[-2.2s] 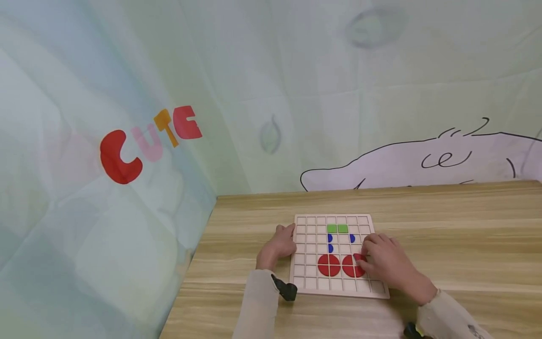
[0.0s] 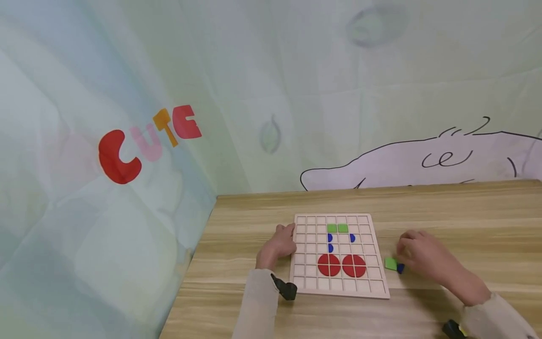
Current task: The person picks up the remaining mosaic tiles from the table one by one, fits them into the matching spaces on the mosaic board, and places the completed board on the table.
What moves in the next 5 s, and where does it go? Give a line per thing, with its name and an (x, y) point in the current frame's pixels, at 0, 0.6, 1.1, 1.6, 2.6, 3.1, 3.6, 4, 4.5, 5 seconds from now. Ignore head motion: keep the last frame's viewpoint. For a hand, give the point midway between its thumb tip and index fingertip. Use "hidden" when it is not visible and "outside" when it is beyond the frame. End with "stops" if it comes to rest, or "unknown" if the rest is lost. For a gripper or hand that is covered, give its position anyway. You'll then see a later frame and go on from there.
blue semicircle tile: (400, 268) (399, 267) (400, 269) (401, 271) (400, 270) (400, 271) (399, 270) (396, 264) (378, 250) (363, 244)
right hand: (384, 255) (385, 267) (387, 269) (389, 269) (388, 269) (390, 269) (390, 269) (386, 264) (367, 251) (353, 246)

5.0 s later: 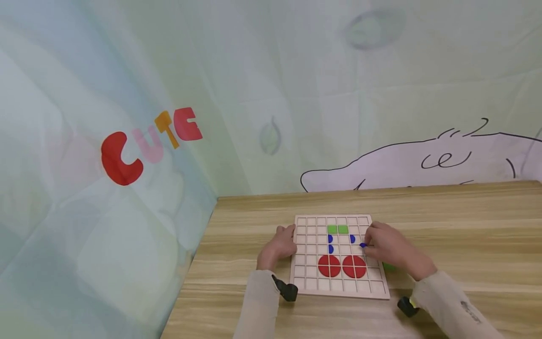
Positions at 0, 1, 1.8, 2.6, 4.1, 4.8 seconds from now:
right hand: (353, 247) (349, 248) (346, 250) (348, 247) (378, 266) (378, 257)

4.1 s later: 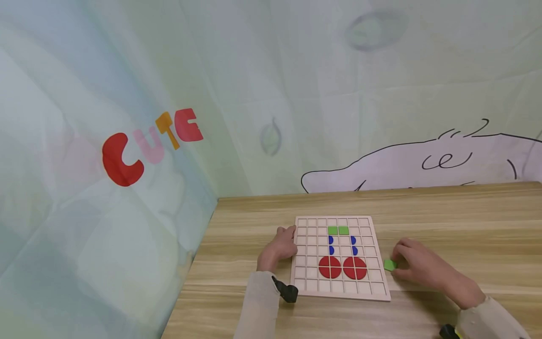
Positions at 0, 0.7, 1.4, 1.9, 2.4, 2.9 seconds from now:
green square tile: (390, 265) (389, 257) (373, 241) (363, 232) (356, 230) (354, 230)
right hand: (379, 267) (379, 258) (364, 241) (353, 233) (347, 230) (345, 229)

